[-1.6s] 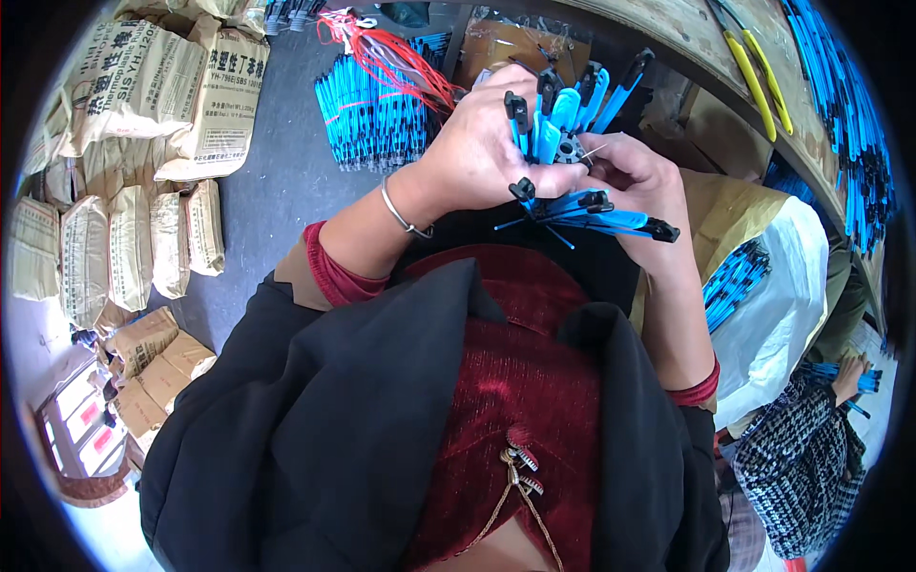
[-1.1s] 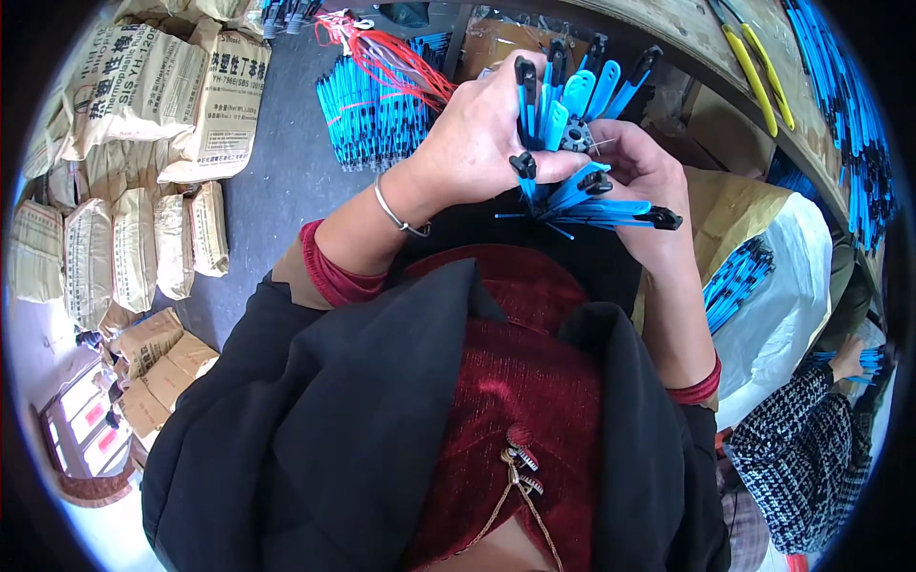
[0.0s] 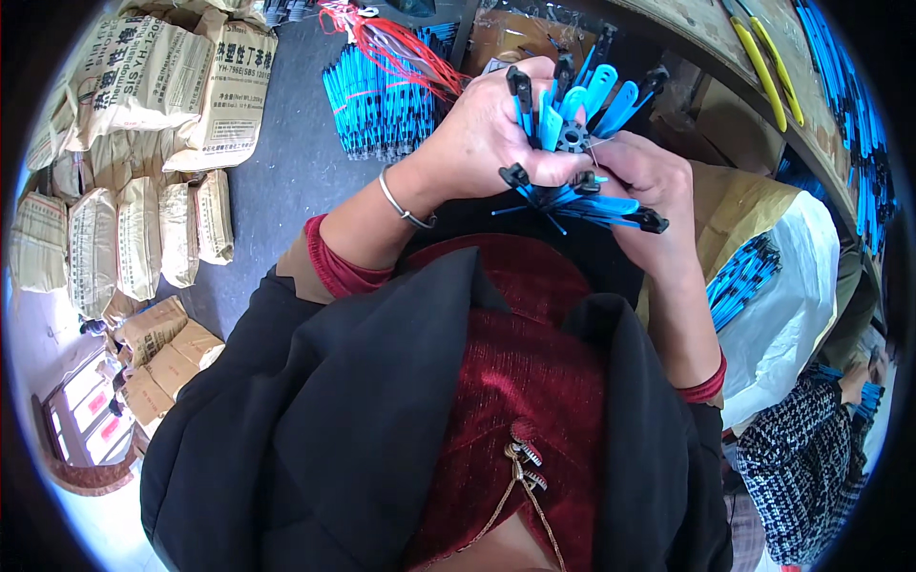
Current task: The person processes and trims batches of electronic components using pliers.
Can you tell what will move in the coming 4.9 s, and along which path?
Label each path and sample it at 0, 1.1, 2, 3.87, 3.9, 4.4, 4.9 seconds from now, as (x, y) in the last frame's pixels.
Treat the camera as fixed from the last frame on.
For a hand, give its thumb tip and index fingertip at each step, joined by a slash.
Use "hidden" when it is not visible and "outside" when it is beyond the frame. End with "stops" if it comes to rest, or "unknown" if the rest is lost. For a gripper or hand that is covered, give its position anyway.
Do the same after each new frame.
blue umbrella rib assembly with gray hub: (571, 143) (616, 167) (539, 158) (608, 168) (585, 180) (603, 175) (575, 151)
yellow-handled pliers: (760, 51) (760, 51) (772, 149) (718, 248) (698, 251) (688, 215) (635, 215)
left hand: (579, 176)/(565, 131) (600, 189)/(611, 158) (547, 196)/(555, 178) (588, 212)/(601, 173) (591, 216)/(602, 175) (605, 229)/(617, 181) (587, 201)/(598, 154)
right hand: (579, 179)/(579, 148) (774, 76)/(793, 56) (754, 154)/(716, 90) (700, 254)/(719, 232) (697, 257)/(714, 236) (698, 224)/(685, 207) (668, 254)/(672, 204)

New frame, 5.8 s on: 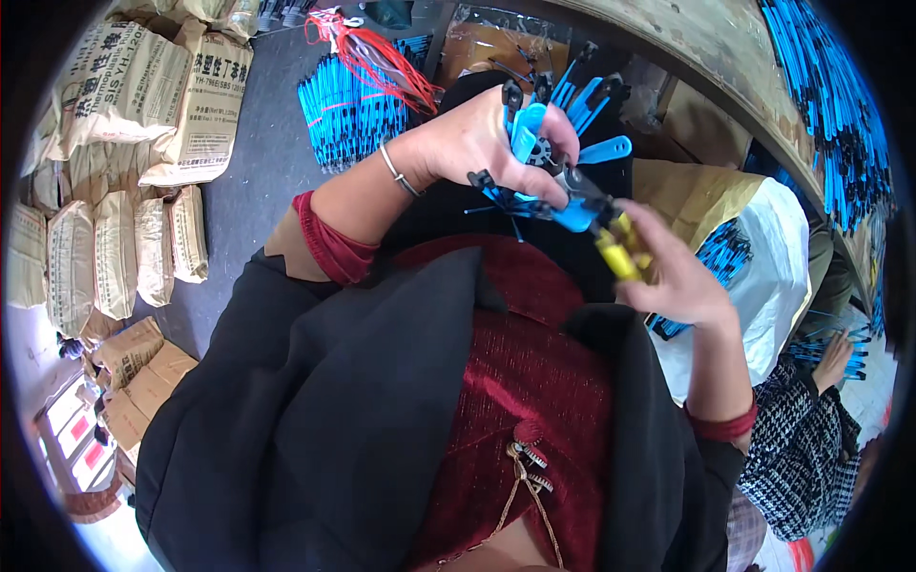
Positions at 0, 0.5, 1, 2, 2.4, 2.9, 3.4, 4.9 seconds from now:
blue umbrella rib assembly with gray hub: (544, 150) (551, 150) (549, 148) outside outside outside outside hidden
yellow-handled pliers: (604, 229) (602, 230) (601, 220) (765, 132) (725, 45) (755, 28) (763, 26) (763, 26)
right hand: (615, 296)/(604, 242) (610, 295)/(587, 231) (612, 246)/(604, 202) (740, 173)/(749, 143) (716, 95)/(739, 63) (733, 47)/(775, 37) (860, 220)/(878, 232) unknown

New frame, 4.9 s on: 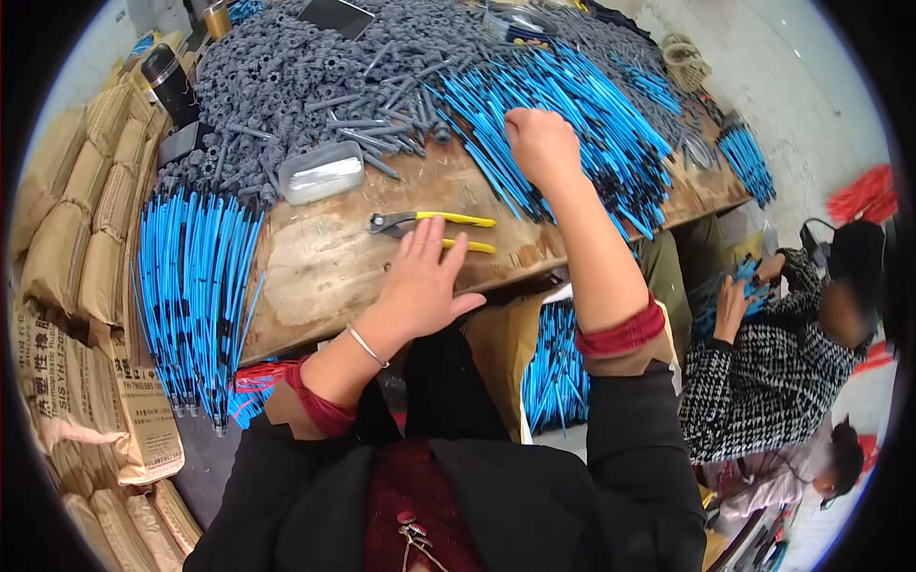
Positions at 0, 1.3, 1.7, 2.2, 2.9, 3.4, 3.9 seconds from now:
bunch of blue ribs with black joints: hidden (444, 207) (405, 247) (422, 258) (418, 287) (434, 277) (398, 244)
left hand: (475, 295)/(460, 235) (337, 169)/(367, 158) (407, 215)/(407, 208) (387, 228)/(392, 222) (363, 206)/(397, 214) (400, 230)/(411, 212) (374, 241)/(390, 238)
right hand: (505, 127)/(513, 122) (520, 199)/(519, 223) (454, 269)/(456, 236) (436, 269)/(436, 262) (447, 268)/(444, 263) (439, 280)/(439, 265) (520, 140)/(529, 136)

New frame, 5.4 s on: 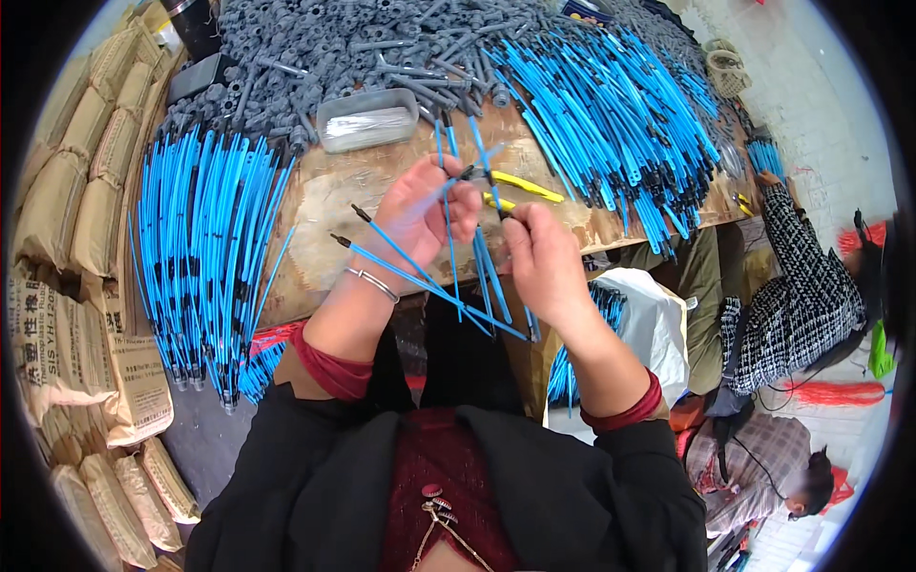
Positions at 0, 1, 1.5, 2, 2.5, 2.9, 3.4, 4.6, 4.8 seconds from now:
bunch of blue ribs with black joints: (458, 236) (449, 218) (450, 228) (458, 230) (450, 236) (452, 229) (458, 215) (443, 232) (446, 235)
blue rib with black joints: hidden hidden (603, 52) (492, 203) (505, 220) (493, 220) hidden hidden hidden
blue rib with black joints: hidden hidden hidden hidden hidden hidden hidden (525, 39) outside
left hand: (445, 176)/(456, 166) (430, 178)/(446, 173) (431, 171)/(446, 166) (406, 159)/(447, 160) (383, 147)/(448, 168) (432, 179)/(448, 166) (434, 189)/(451, 185) (404, 170)/(424, 172) (403, 172)/(423, 173)
right hand: (506, 224)/(511, 221) (535, 122)/(539, 121) (608, 72)/(620, 73) (493, 217)/(502, 213) (512, 228)/(514, 250) (491, 238)/(504, 242) (562, 124)/(573, 119) (530, 56)/(548, 54) (531, 16)/(557, 17)

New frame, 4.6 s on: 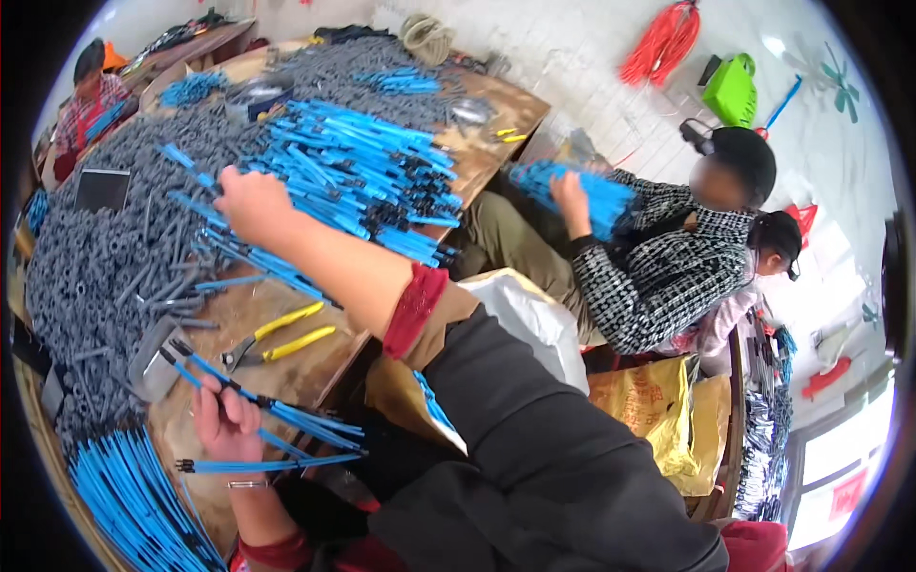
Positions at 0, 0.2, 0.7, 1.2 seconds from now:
bunch of blue ribs with black joints: (258, 408) (262, 408) (270, 419) (261, 432)
blue rib with black joints: (212, 193) (155, 197) (258, 392) (255, 396)
right hand: (225, 204)/(237, 189) (170, 211)/(188, 190) (273, 404)/(290, 392) (270, 415)/(291, 404)

